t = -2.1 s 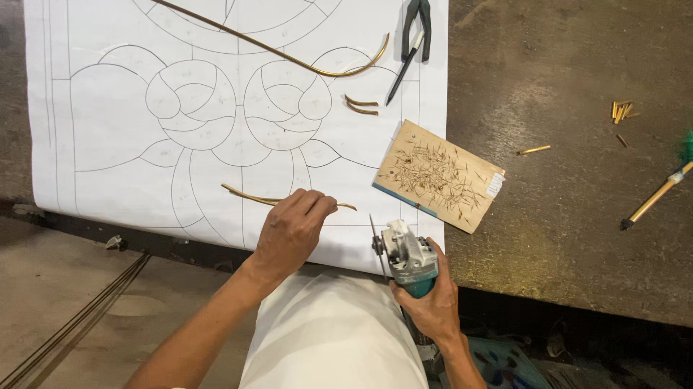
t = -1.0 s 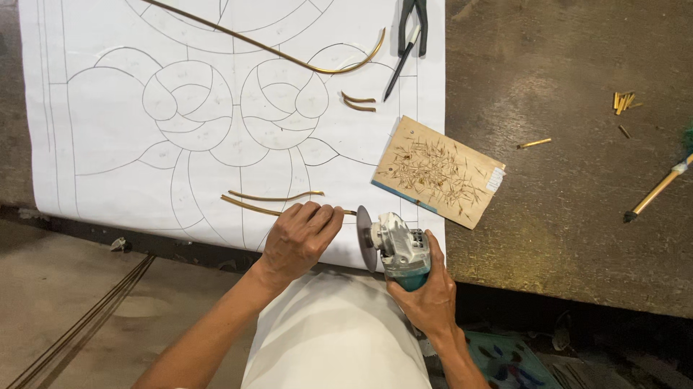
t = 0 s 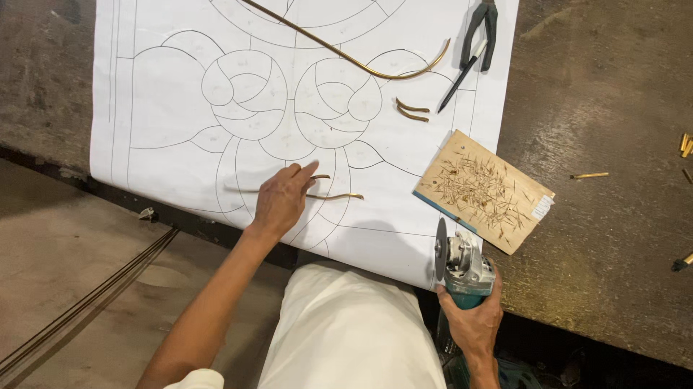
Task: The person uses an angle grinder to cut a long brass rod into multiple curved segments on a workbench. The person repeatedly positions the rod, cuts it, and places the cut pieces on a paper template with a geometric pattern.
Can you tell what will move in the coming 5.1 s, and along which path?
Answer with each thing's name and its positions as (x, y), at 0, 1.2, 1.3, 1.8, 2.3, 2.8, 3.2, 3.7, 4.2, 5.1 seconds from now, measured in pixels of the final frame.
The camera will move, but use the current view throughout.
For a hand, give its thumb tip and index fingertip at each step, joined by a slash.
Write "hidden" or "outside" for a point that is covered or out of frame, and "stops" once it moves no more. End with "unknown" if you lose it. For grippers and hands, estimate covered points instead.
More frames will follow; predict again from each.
teal and silver angle grinder: (467, 270) (485, 291) (478, 285) (445, 271) (436, 271) stops
medium wavy brass strip: (276, 188) (310, 184) stops
short curved brass piece: (412, 116) (414, 138) (406, 160) (380, 209) (390, 221) stops
left hand: (309, 181)/(316, 157) (404, 134)/(409, 137) (408, 160)/(397, 163) (366, 192)/(371, 206) (381, 211)/(385, 217) (387, 217)/(387, 224) (385, 220)/(385, 226) (381, 215)/(383, 221) stops
right hand: (442, 288)/(491, 260) (455, 301)/(506, 291) (451, 298)/(499, 287) (428, 293)/(469, 253) (420, 295)/(460, 249) (424, 298)/(460, 252) stops

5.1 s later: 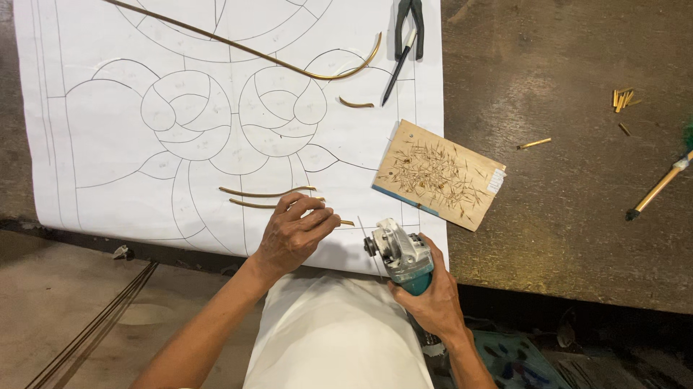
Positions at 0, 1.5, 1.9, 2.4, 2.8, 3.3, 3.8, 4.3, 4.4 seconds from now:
short curved brass piece: (341, 221) (358, 237) (339, 222) stops
left hand: (333, 211)/(332, 221) (357, 241)/(355, 249) (336, 222)/(337, 222) (337, 228)/(334, 231) (339, 226)/(337, 229) (341, 227)/(338, 230) (337, 228)/(334, 234) (335, 229)/(333, 230) (338, 231)/(333, 228)
right hand: (391, 285)/(417, 237) (395, 281)/(440, 239) (400, 288)/(432, 239) (396, 293)/(420, 240) (397, 294)/(420, 240) (395, 292)/(420, 240) (398, 292)/(422, 240) stops

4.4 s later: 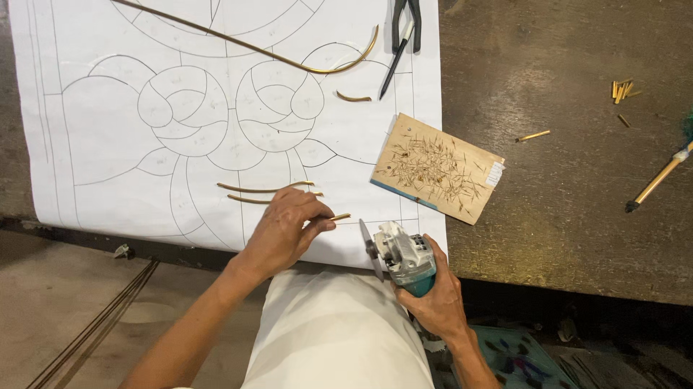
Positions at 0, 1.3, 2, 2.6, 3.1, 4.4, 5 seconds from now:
short curved brass piece: (337, 218) (343, 225) (357, 240) (345, 235) (345, 231) (338, 223) (339, 226)
left hand: (335, 225)/(330, 222) (326, 218)/(333, 226) (358, 246)/(354, 243) (350, 233)/(337, 244) (346, 230)/(338, 242) (334, 224)/(335, 232) (338, 226)/(339, 231)
right hand: (396, 288)/(425, 236) (396, 286)/(430, 234) (396, 281)/(442, 237) (397, 283)/(437, 235) (393, 285)/(430, 233) (398, 289)/(425, 235) (397, 290)/(422, 236)

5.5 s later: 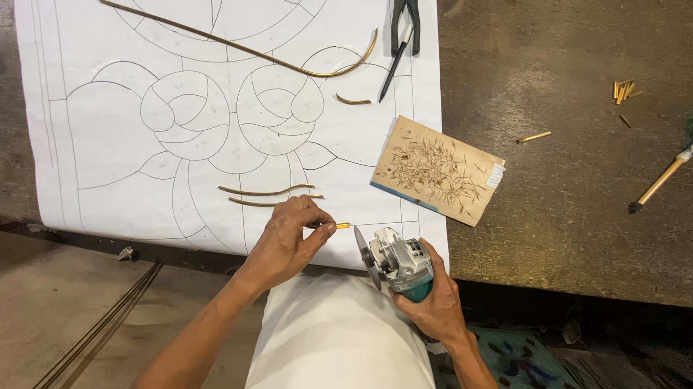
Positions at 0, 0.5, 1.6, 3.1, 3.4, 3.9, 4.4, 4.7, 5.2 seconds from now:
teal and silver angle grinder: (405, 265) (409, 263) (433, 265) (403, 257) (405, 256) (402, 256) (408, 255) (416, 257) (415, 255)
short curved brass piece: (336, 226) (336, 226) (348, 184) (344, 221) (342, 219) (346, 220) (342, 219) (353, 231) (362, 240)
left hand: (332, 226)/(333, 233) (333, 224)/(334, 230) (349, 186)/(341, 189) (336, 216)/(338, 221) (334, 212)/(335, 220) (336, 214)/(336, 224) (336, 217)/(335, 227) (350, 232)/(353, 235) (360, 241)/(357, 253)
right hand: (394, 291)/(421, 239) (399, 291)/(429, 240) (415, 287)/(454, 248) (389, 284)/(418, 235) (391, 282)/(421, 234) (390, 284)/(419, 235) (401, 286)/(435, 233) (399, 281)/(444, 235) (400, 279)/(445, 235)

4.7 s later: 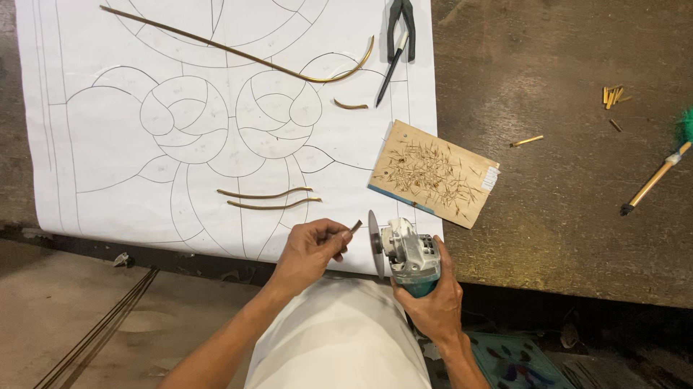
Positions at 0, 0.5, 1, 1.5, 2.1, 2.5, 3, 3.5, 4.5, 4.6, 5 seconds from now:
teal and silver angle grinder: (413, 258) (412, 256) (407, 265) (402, 267) (402, 267) (401, 267) (401, 267) (404, 265) stops
short curved brass piece: (351, 232) (360, 241) (335, 224) (337, 229) (338, 229) (338, 228) (337, 228) (336, 230) (338, 223) (339, 222) (348, 231)
left hand: (347, 233)/(350, 236) (358, 242)/(355, 254) (332, 226)/(336, 231) (330, 233)/(331, 239) (331, 232)/(332, 238) (331, 231)/(333, 236) (331, 230)/(333, 236) (330, 232)/(330, 236) (335, 228)/(335, 226) (333, 222)/(331, 224) (339, 228)/(339, 227)
right hand: (397, 282)/(440, 237) (397, 280)/(441, 236) (395, 290)/(427, 240) (393, 293)/(419, 241) (392, 294)/(419, 242) (392, 295)/(417, 243) (391, 295)/(418, 244) (393, 293)/(423, 242) stops

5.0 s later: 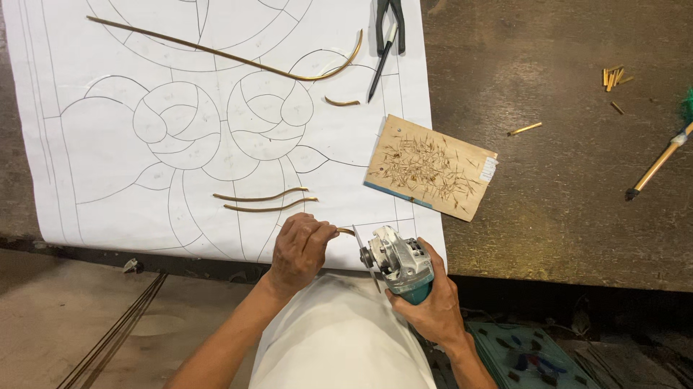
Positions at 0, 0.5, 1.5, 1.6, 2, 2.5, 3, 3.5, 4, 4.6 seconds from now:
teal and silver angle grinder: (404, 266) (404, 263) (408, 252) (410, 252) (411, 260) (404, 263) (405, 260) (409, 260) (432, 267) (429, 261)
short curved brass piece: (341, 230) (341, 229) (355, 240) (358, 244) (340, 226) (341, 230) (342, 229) (295, 175) (264, 157) (264, 157)
short curved brass piece: (342, 104) (342, 104) (342, 104) (342, 104) (342, 104) (342, 104) (342, 104) (342, 104) (342, 104) (339, 165)
left hand: (333, 228)/(332, 227) (332, 228)/(334, 229) (351, 239)/(349, 248) (354, 244)/(350, 254) (341, 232)/(341, 228) (339, 234)/(343, 231) (339, 233)/(343, 230) (298, 180)/(297, 176) (314, 121)/(309, 112) (338, 172)/(342, 165)
right hand: (390, 293)/(421, 239) (389, 289)/(423, 238) (392, 278)/(436, 233) (393, 275)/(436, 232) (398, 285)/(432, 236) (392, 289)/(424, 238) (393, 288)/(424, 238) (396, 286)/(429, 236) (412, 289)/(455, 252) (410, 282)/(451, 247)

